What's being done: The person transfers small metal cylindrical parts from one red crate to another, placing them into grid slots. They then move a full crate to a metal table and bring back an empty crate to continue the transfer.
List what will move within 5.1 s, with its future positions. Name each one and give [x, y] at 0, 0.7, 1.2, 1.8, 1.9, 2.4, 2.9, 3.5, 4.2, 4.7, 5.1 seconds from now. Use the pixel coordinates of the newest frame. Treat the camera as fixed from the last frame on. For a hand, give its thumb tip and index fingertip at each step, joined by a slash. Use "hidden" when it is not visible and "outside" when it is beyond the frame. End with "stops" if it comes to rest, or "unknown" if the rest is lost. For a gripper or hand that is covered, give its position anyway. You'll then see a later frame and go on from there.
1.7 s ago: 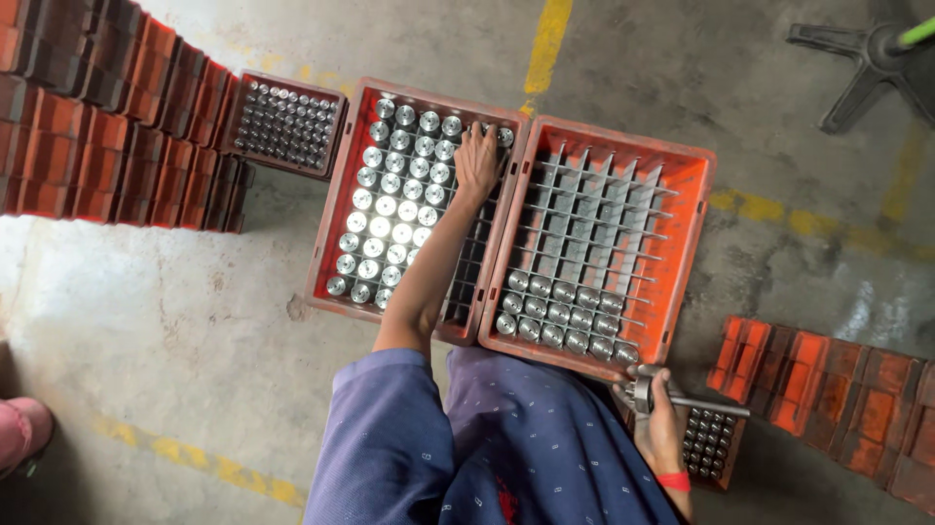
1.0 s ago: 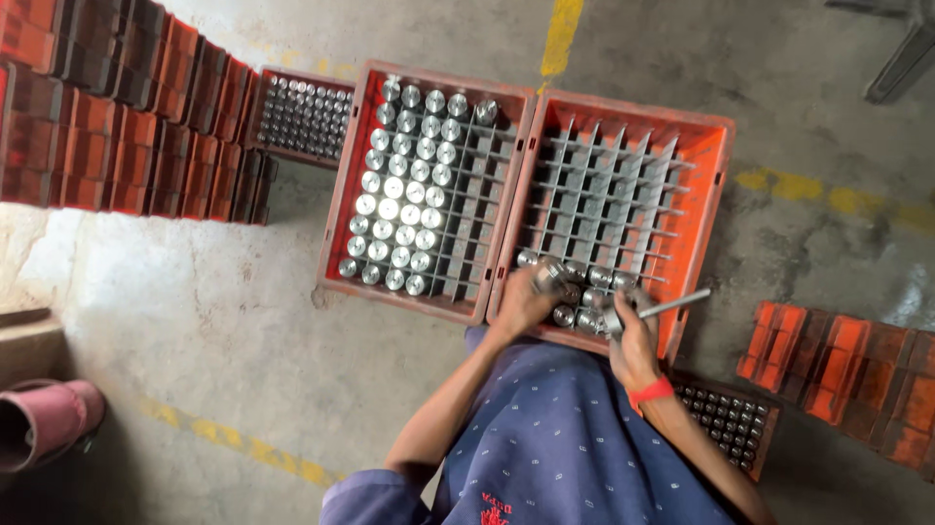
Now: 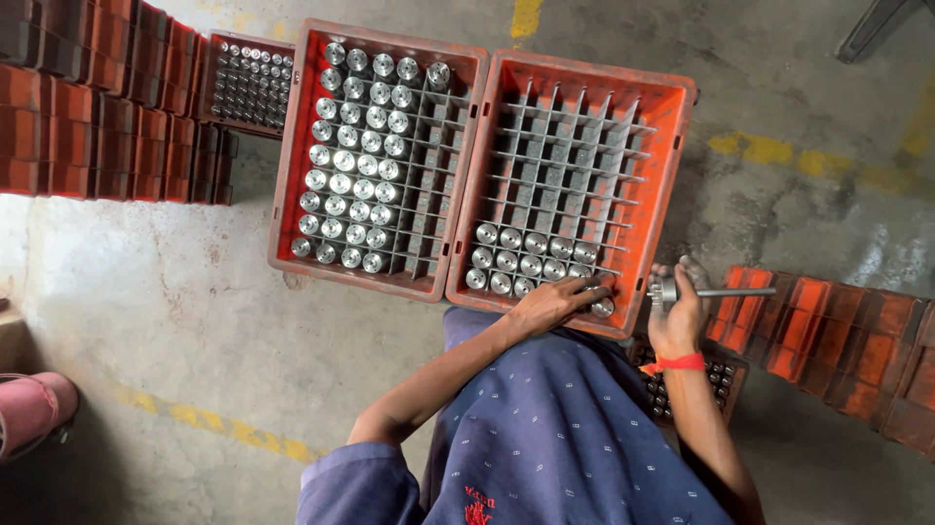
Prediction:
metal gauge with long rod handle: [684, 293] [629, 330] [610, 308] [594, 278] [611, 275] [637, 329] [607, 332] [575, 297] [588, 286] [597, 287] [635, 274]
small steel cylinder: [438, 73] [436, 67] [451, 173] [558, 298] [566, 298] [606, 260] stops
small steel cylinder: [373, 262] [373, 262] [373, 262] [373, 262] [373, 262] [373, 262] hidden hidden [435, 217] [559, 297] [539, 282]
left hand: [583, 307]/[609, 283] [464, 83]/[438, 60] [506, 186]/[488, 189] [572, 319]/[561, 294] [579, 320]/[569, 291] [580, 272]/[589, 254] [410, 242]/[406, 230] [389, 257]/[383, 244] [470, 224]/[470, 228] [569, 316]/[563, 288] [550, 303]/[533, 267]
right hand: [680, 269]/[684, 263] [630, 305]/[614, 312] [599, 287]/[591, 283] [570, 260]/[569, 250] [591, 257]/[589, 248] [620, 312]/[614, 302] [615, 311]/[614, 309] [565, 278]/[564, 274] [572, 273]/[570, 266] [580, 263]/[582, 254] [629, 253]/[632, 248]

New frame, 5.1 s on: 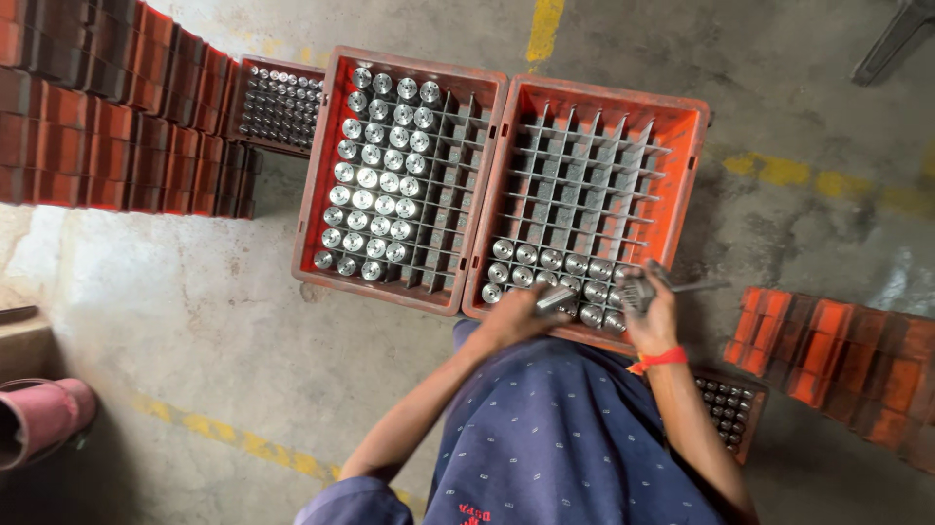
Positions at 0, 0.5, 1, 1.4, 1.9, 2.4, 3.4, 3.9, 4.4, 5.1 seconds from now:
metal gauge with long rod handle: [652, 293] [644, 309] [618, 301] [609, 305] [638, 302] [624, 299] [622, 306] [605, 296] [626, 305] [662, 323]
small steel cylinder: [555, 299] [507, 227] stops
small steel cylinder: [396, 252] [396, 252] [425, 238] [449, 227] [567, 301] [586, 318] [542, 229] stops
small steel cylinder: [400, 229] [400, 229] [400, 229] [400, 229] [400, 229] [400, 229] [464, 247] [494, 255] [589, 322] [581, 246]
left hand: [566, 321]/[549, 285] [497, 262]/[508, 235] [415, 266]/[399, 241] [483, 228]/[480, 222] [588, 313]/[575, 291] [597, 342]/[582, 315] [415, 241]/[403, 210] [516, 263]/[507, 257] [598, 348]/[590, 326] [580, 251]/[581, 228]
right hand: [645, 272]/[648, 267] [642, 283]/[642, 279] [607, 282]/[607, 276] [594, 288]/[593, 281] [622, 281]/[624, 271] [603, 283]/[601, 275] [612, 285]/[613, 278] [587, 280]/[588, 273] [607, 289]/[607, 281] [657, 300]/[659, 292]

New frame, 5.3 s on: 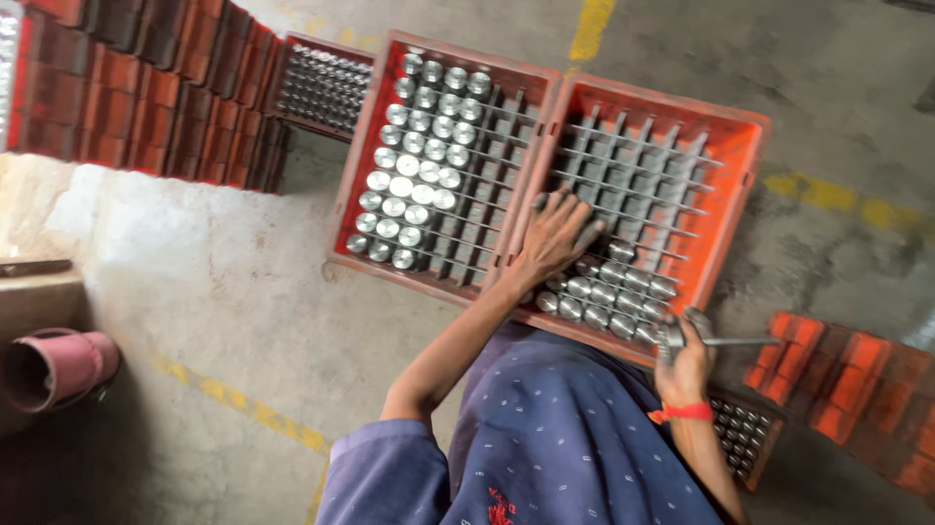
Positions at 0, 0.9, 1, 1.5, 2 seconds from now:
metal gauge with long rod handle: [690, 341] [642, 327] [637, 319] [646, 323] [709, 324]
small steel cylinder: [443, 198] [443, 221] [498, 242] [609, 333] [592, 246]
left hand: [598, 225]/[582, 216] [475, 226]/[465, 212] [530, 249]/[525, 249] [621, 353]/[612, 324] [573, 271]/[596, 237]
right hand: [685, 318]/[687, 311] [629, 306]/[628, 298] [622, 301]/[624, 292] [624, 301]/[626, 293] [707, 299]/[711, 293]

